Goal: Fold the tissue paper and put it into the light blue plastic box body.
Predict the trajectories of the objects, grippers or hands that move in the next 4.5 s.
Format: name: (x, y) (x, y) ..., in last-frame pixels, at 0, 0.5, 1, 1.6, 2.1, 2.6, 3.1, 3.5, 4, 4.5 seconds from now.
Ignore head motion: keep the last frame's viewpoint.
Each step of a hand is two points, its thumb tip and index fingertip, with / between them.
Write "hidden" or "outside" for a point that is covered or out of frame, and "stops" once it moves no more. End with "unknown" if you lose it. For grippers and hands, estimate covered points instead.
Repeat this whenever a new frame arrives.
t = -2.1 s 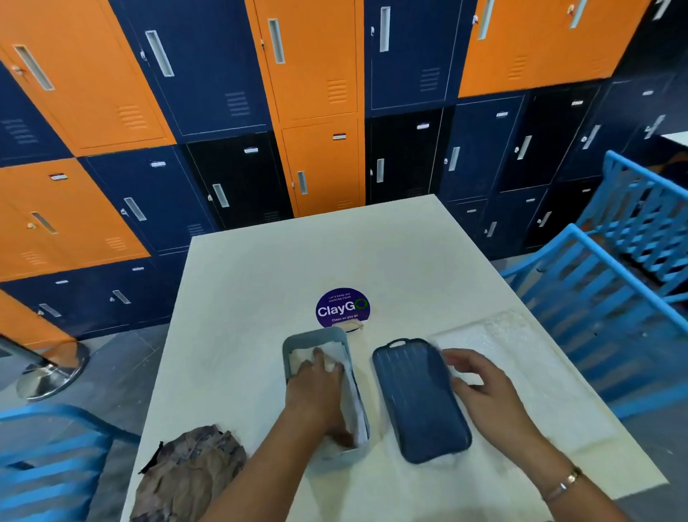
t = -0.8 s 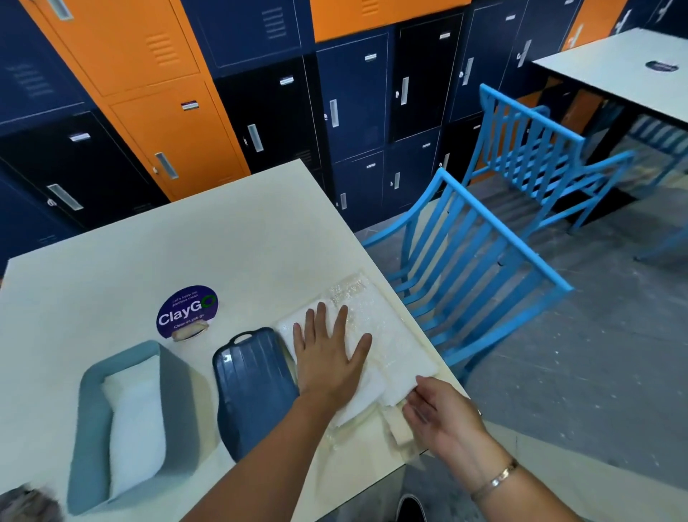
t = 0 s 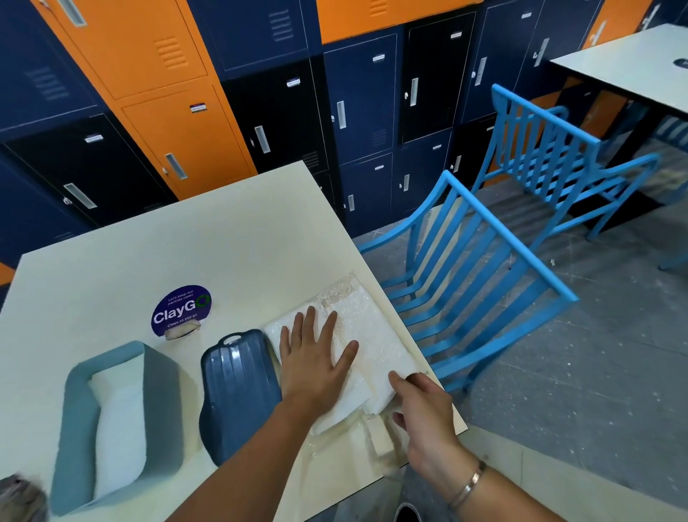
white tissue paper stack: (378, 351) (383, 355) (400, 372) (417, 385) (479, 367) (423, 337) (308, 375) (281, 401) (284, 408) (211, 376)
left hand: (351, 342)/(331, 310) (350, 340)/(332, 310) (349, 340)/(332, 310) (349, 338)/(334, 309) (330, 343)/(328, 327) (306, 305)/(309, 292) (291, 397)/(289, 377) (261, 429)/(245, 391) (251, 435)/(247, 407) (141, 421)/(133, 393)
right hand: (392, 377)/(391, 391) (392, 378)/(395, 374) (427, 391)/(430, 382) (433, 403)/(446, 388) (509, 391)/(510, 365) (455, 333)/(449, 324) (332, 403)/(324, 345) (285, 436)/(270, 397) (290, 445)/(268, 413) (208, 407)/(191, 382)

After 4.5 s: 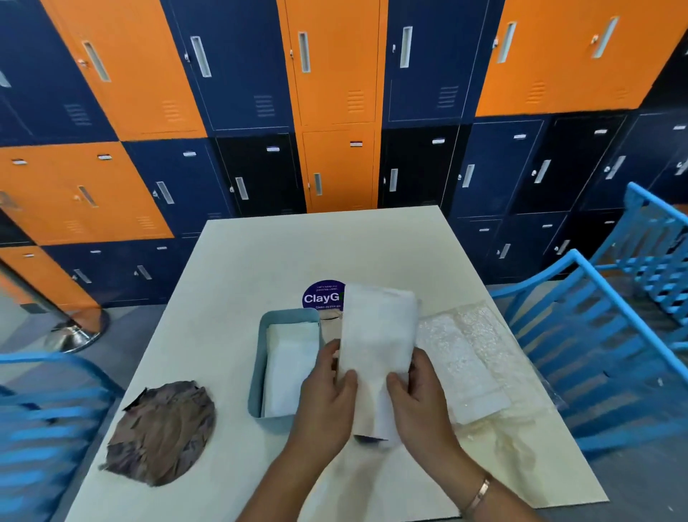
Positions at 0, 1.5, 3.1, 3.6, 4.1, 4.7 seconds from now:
white tissue paper stack: (377, 355) (287, 362) (290, 362) (291, 360) (298, 362) (292, 366)
left hand: (345, 366)/(347, 342) (294, 370)/(290, 322) (282, 389)/(286, 358) (289, 396)/(289, 356) (298, 396)/(305, 336) (313, 358)/(299, 328)
right hand: (390, 376)/(385, 350) (290, 379)/(295, 320) (295, 368)/(295, 351) unknown

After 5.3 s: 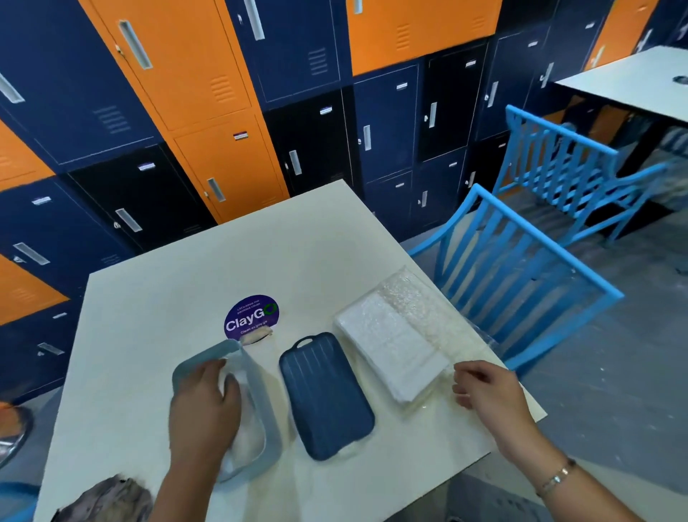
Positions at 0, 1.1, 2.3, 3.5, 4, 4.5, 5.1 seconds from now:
white tissue paper stack: (389, 344) (390, 340) (421, 352) (416, 379) (392, 392) (264, 385) (221, 411)
left hand: (223, 377)/(218, 367) (426, 386)/(405, 357) (429, 392)/(401, 354) (397, 371)/(392, 357) (373, 411)/(373, 393) (228, 397)/(201, 375) (191, 416)/(200, 407)
right hand: (463, 378)/(453, 369) (433, 357)/(435, 355) (449, 366)/(445, 363) (434, 393)/(415, 370) (403, 406)/(390, 381) (281, 370)/(272, 350) (249, 418)/(241, 411)

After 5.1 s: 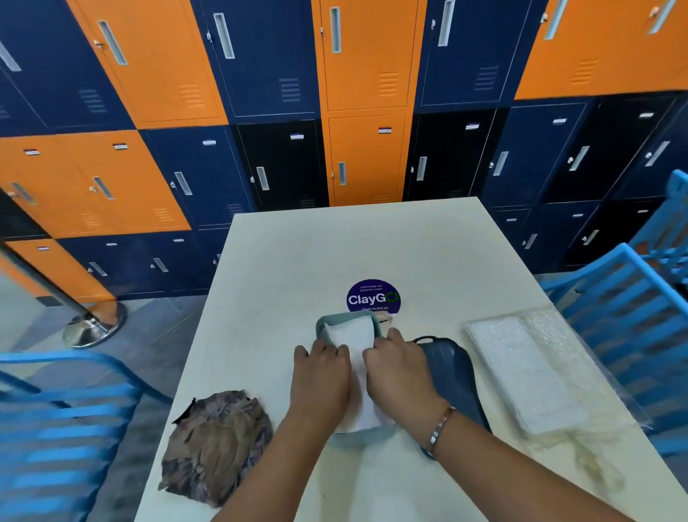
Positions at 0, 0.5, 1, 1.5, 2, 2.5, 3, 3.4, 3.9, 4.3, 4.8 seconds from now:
white tissue paper stack: hidden hidden hidden (524, 369) (524, 369) (524, 369) (524, 369) (525, 367) (525, 370) (540, 379) (546, 381)
left hand: (333, 367)/(337, 362) (355, 375)/(340, 339) (367, 388)/(350, 336) (360, 363)/(364, 346) (547, 415)/(539, 370) (563, 431)/(541, 388) (567, 429)/(542, 385) (565, 427)/(538, 382) stops
right hand: (382, 390)/(378, 381) (352, 390)/(358, 365) (383, 405)/(373, 379) (513, 422)/(506, 397) (591, 417)/(593, 405) (581, 411)/(575, 401) (573, 405)/(570, 404) (576, 398)/(578, 397) (584, 403)/(576, 393) (606, 402)/(598, 402) (596, 405)/(590, 405)

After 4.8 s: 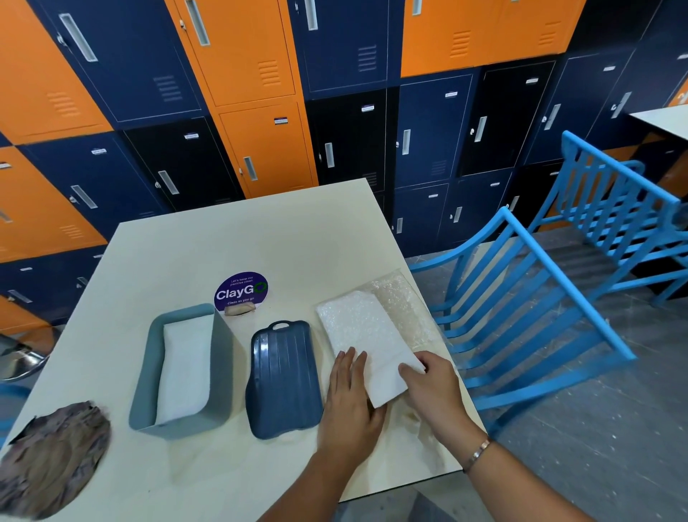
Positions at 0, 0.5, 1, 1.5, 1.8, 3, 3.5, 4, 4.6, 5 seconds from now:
white tissue paper stack: (373, 349) (380, 357) (380, 357) (390, 363) (401, 361) (197, 353) (167, 362) (175, 364) (187, 365) (184, 365)
left hand: (387, 394)/(361, 351) (384, 394)/(360, 348) (397, 399)/(357, 348) (382, 394)/(357, 347) (384, 391)/(359, 348) (180, 342)/(184, 332) (153, 353)/(150, 305) (183, 359)/(193, 322) (203, 403)/(212, 331) (223, 332)/(226, 319)
right hand: (406, 365)/(401, 365) (401, 370)/(400, 367) (396, 374)/(398, 373) (407, 380)/(406, 371) (426, 383)/(418, 374) (226, 360)/(215, 348) (189, 360)/(192, 358) (200, 380)/(201, 367) (232, 361)/(233, 348) (359, 356)/(357, 342)

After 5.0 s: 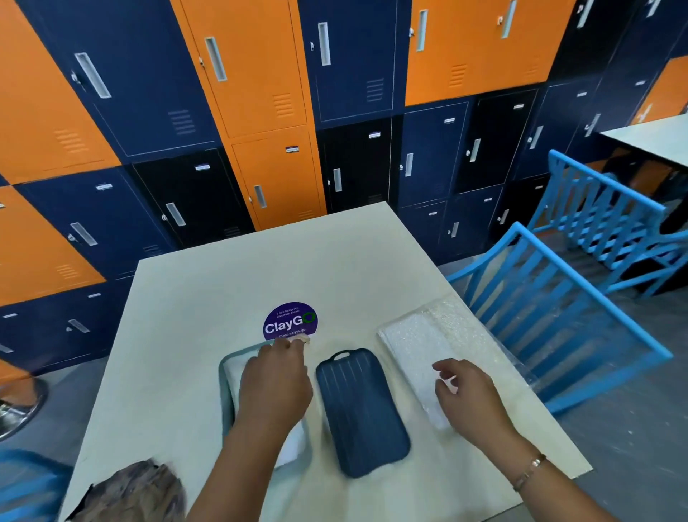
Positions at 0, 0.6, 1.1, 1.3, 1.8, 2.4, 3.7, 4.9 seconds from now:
white tissue paper stack: (425, 361) (425, 361) (425, 361) (425, 361) (427, 360) (438, 365) (492, 384) (267, 403)
left hand: (308, 368)/(307, 354) (458, 415)/(431, 367) (457, 409)/(434, 366) (457, 410)/(434, 367) (451, 413)/(432, 364) (450, 415)/(436, 366) (455, 415)/(434, 394) (231, 400)/(207, 365)
right hand: (445, 380)/(438, 366) (473, 398)/(471, 396) (466, 393)/(464, 382) (467, 391)/(463, 372) (465, 385)/(465, 375) (479, 380)/(483, 390) (530, 403)/(500, 392) (281, 392)/(271, 355)

